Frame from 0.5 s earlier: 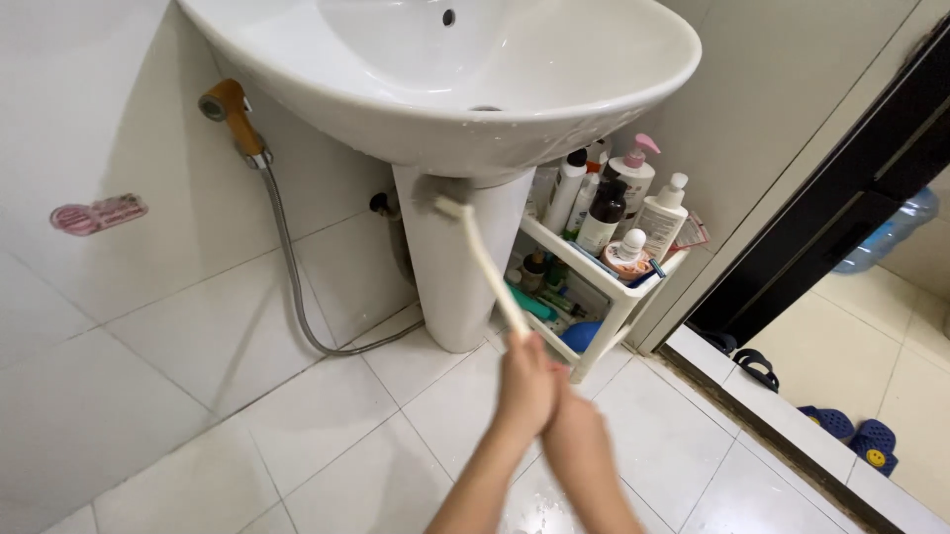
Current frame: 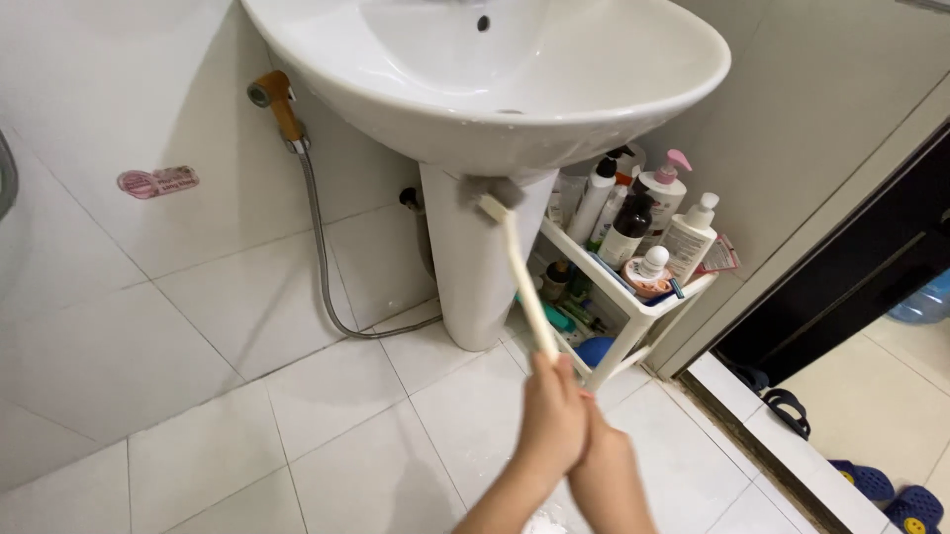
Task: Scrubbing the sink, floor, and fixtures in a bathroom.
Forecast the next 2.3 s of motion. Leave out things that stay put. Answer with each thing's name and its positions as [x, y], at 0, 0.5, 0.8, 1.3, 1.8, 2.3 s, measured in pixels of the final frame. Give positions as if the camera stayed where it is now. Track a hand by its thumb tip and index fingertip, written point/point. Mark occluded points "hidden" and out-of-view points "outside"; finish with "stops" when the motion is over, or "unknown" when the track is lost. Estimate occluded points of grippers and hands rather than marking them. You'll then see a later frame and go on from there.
long-handled cream scrub brush: [524, 285] [508, 295] [516, 282] [535, 292] [519, 358] [514, 421]
left hand: [572, 354]/[576, 366] [548, 374]/[544, 389] [542, 360]/[533, 370] [551, 370]/[537, 381] [514, 462]/[513, 476] outside
right hand: [571, 428]/[577, 390] [535, 426]/[544, 390] [521, 416]/[535, 379] [518, 421]/[516, 406] [512, 444]/[475, 461] [501, 503]/[446, 532]

